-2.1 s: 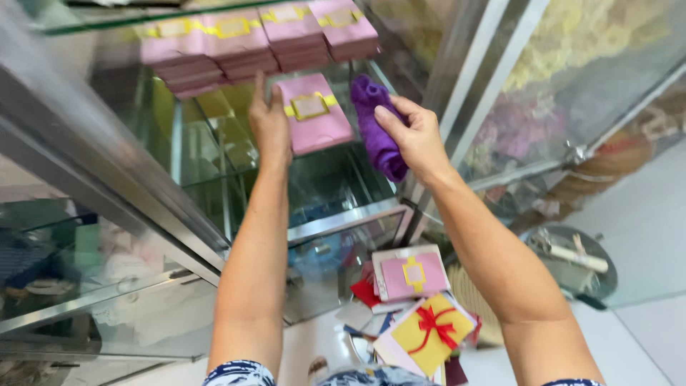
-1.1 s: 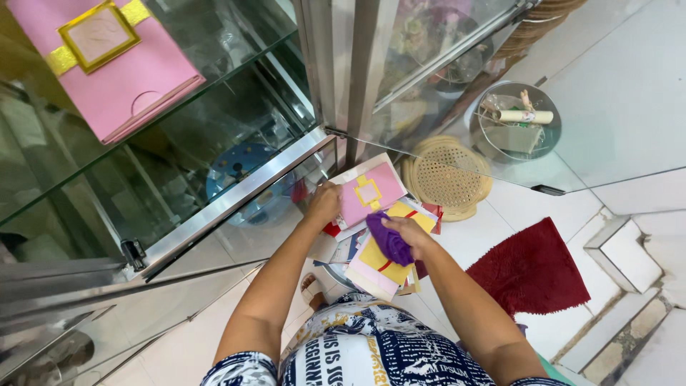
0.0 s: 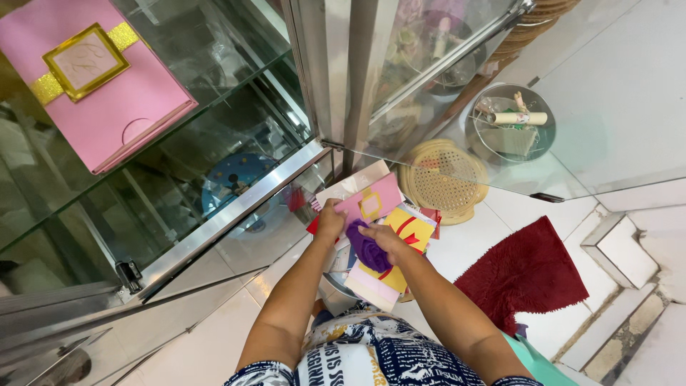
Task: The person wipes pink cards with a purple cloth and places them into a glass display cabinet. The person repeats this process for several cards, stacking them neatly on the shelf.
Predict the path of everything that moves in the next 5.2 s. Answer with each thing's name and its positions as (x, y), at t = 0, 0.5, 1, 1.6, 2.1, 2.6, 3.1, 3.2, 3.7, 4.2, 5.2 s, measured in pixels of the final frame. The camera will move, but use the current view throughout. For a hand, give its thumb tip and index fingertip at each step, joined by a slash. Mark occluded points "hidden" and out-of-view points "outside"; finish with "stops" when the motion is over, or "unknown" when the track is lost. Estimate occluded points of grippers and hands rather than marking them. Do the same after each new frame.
purple cloth: (368, 246) (404, 219) (357, 216) (383, 186) (342, 217) (364, 186) (358, 188) (374, 178) (354, 207) (392, 195) (387, 184)
pink card with gold band: (370, 205) (372, 216) (369, 212) (372, 224) (373, 227) (368, 220) (370, 219) (369, 220) (366, 213) (363, 213) (372, 219)
left hand: (348, 210)/(343, 204) (350, 229)/(346, 215) (351, 233)/(347, 211) (346, 244)/(343, 219) (346, 242)/(346, 223) (341, 237)/(341, 214) (344, 238)/(344, 216) (341, 238)/(340, 215) (339, 229)/(339, 207) (334, 230)/(333, 207) (342, 236)/(341, 212)
right hand: (358, 228)/(362, 227) (394, 203)/(398, 196) (355, 229)/(351, 208) (382, 204)/(379, 186) (349, 234)/(340, 221) (364, 204)/(360, 188) (362, 206)/(356, 190) (375, 197)/(371, 181) (355, 229)/(350, 212) (391, 213)/(388, 196) (384, 204)/(383, 187)

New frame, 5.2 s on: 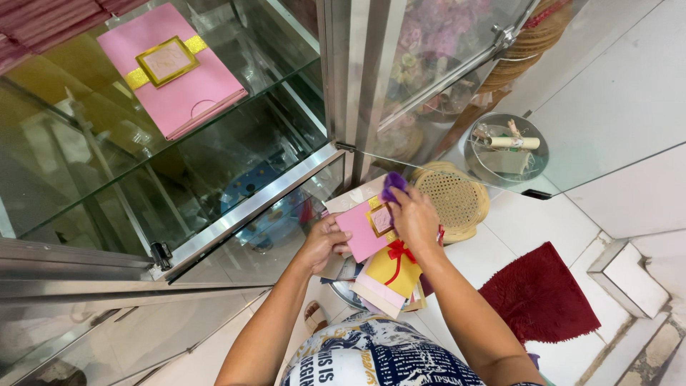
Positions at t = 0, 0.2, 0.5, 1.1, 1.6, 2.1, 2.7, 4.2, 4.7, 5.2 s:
purple cloth: (393, 188) (360, 206) (356, 204) (368, 200) (368, 213) (382, 213) (379, 219) (389, 193) (384, 237) (364, 207)
pink card with gold band: (379, 220) (380, 223) (379, 225) (377, 221) (368, 214) (366, 216) (368, 213) (366, 224) (333, 195) (304, 176)
left hand: (352, 234)/(351, 213) (353, 235)/(353, 216) (352, 238)/(352, 219) (350, 234)/(349, 214) (342, 230)/(340, 211) (339, 230)/(337, 213) (344, 226)/(342, 207) (336, 238)/(336, 216) (298, 238)/(287, 212) (281, 235)/(259, 184)
right hand: (391, 206)/(390, 191) (361, 226)/(356, 212) (363, 222)/(356, 209) (369, 220)/(365, 204) (371, 234)/(367, 218) (383, 235)/(380, 218) (382, 240)/(377, 225) (389, 209)/(386, 192) (385, 219)/(381, 202) (340, 187)/(333, 159)

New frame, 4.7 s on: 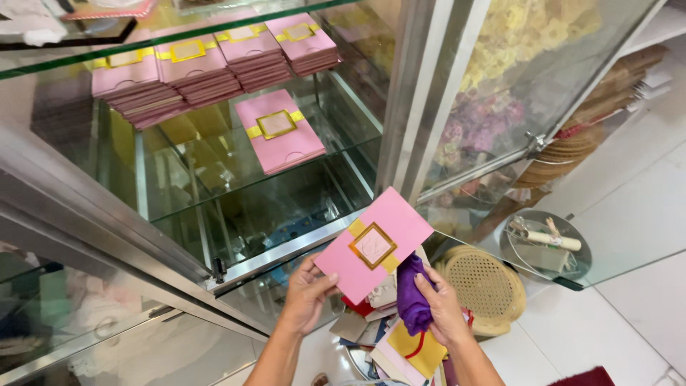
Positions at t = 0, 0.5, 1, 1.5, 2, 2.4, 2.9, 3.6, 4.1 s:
purple cloth: (413, 295) (401, 253) (348, 144) (320, 111) (311, 114) (311, 114) (303, 112) (312, 109) (326, 119)
pink card with gold band: (373, 246) (356, 220) (289, 134) (272, 117) (270, 125) stops
left hand: (337, 276)/(331, 254) (330, 261)/(319, 220) (258, 135)/(244, 113) (247, 116)/(246, 113) (245, 132)/(243, 128) (211, 103)/(205, 107) (219, 94)/(216, 99) (216, 94)/(215, 99) (207, 99)/(204, 97)
right hand: (416, 277)/(414, 263) (384, 231)/(381, 210) (317, 122)/(324, 99) (305, 84)/(309, 75) (295, 89)/(297, 80) (296, 90)/(298, 82) (289, 90)/(292, 83) (303, 85)/(302, 79) (329, 92)/(326, 84)

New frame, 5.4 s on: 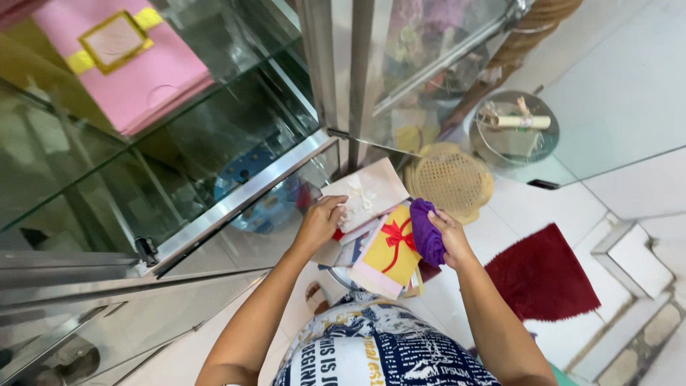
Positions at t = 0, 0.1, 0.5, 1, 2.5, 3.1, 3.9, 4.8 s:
purple cloth: (427, 232) (428, 237) (429, 260) (404, 268) (403, 269) (403, 267) (398, 265) (401, 250)
white card with ribbon bow: (366, 194) (366, 194) (366, 194) (366, 194) (367, 198) (366, 201) (383, 258) (373, 255)
yellow card with red ribbon: (393, 244) (393, 244) (399, 242) (399, 238) (412, 222) stops
left hand: (342, 207)/(347, 198) (343, 214)/(347, 206) (362, 255)/(361, 250) (372, 260)/(367, 250) (343, 205)/(325, 197) (349, 211)/(336, 200) (353, 250)/(337, 240) (365, 230)/(350, 195)
right hand: (429, 212)/(428, 209) (427, 218)/(428, 215) (425, 238)/(425, 237) (392, 251)/(395, 249) (394, 251)/(396, 250) (393, 249)/(394, 248) (387, 254)/(389, 247) (389, 233)/(392, 231)

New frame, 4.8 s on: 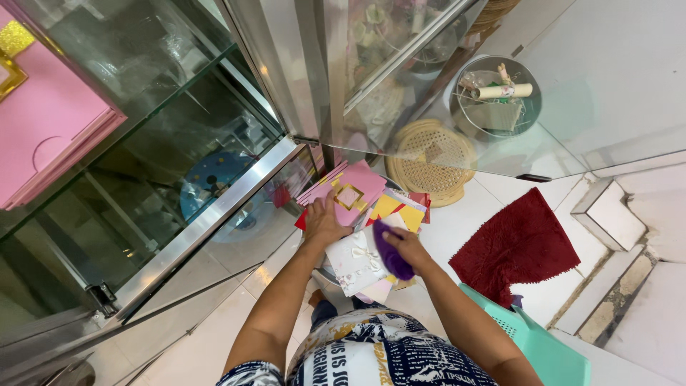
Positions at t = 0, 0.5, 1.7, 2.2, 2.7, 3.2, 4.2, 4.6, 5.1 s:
purple cloth: (390, 250) (407, 230) (391, 195) (326, 215) (362, 174) (329, 192) (328, 199) (354, 185) (323, 202)
pink card with gold band: (349, 194) (358, 218) (354, 213) (360, 206) (351, 205) (350, 204) (346, 203) (340, 205) (353, 208)
left hand: (351, 230)/(332, 192) (343, 250)/(343, 210) (326, 219)/(325, 209) (324, 219)/(327, 210) (317, 217)/(318, 207) (314, 213)/(316, 204) (308, 210)/(312, 203) (302, 212)/(306, 204) (311, 214)/(315, 205)
right hand: (377, 234)/(380, 230) (395, 203)/(394, 206) (386, 185)/(387, 175) (326, 233)/(324, 214) (358, 189)/(359, 172) (328, 207)/(325, 190) (330, 217)/(326, 199) (351, 207)/(352, 190) (325, 221)/(321, 202)

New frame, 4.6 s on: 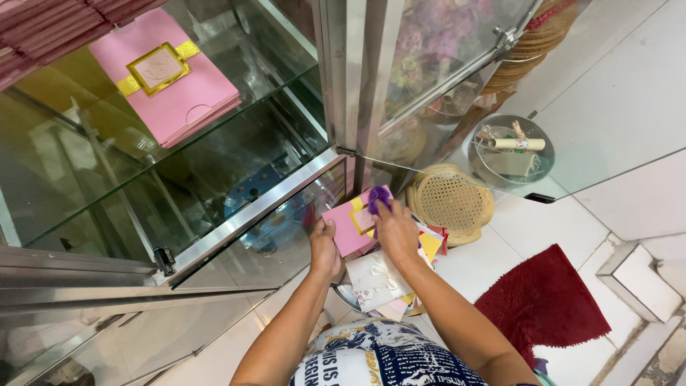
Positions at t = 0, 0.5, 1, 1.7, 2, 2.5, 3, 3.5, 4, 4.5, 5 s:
purple cloth: (379, 200) (352, 209) (359, 207) (376, 201) (342, 224) (350, 201) (359, 208) (347, 225) (364, 211) (342, 211) (365, 211)
left hand: (332, 219)/(335, 213) (339, 224)/(343, 216) (336, 224)/(339, 220) (324, 224)/(330, 220) (325, 225)/(330, 222) (328, 229)/(333, 226) (321, 222)/(328, 221) (320, 225)/(327, 226) (319, 222)/(327, 222) (326, 228)/(333, 227) (318, 226)/(325, 224)
right hand: (375, 219)/(377, 205) (352, 226)/(350, 210) (359, 227)/(357, 212) (375, 216)/(376, 200) (344, 242)/(341, 226) (350, 216)/(349, 201) (362, 227)/(359, 210) (350, 243)/(347, 228) (365, 230)/(364, 216) (345, 228)/(341, 211) (365, 231)/(364, 215)

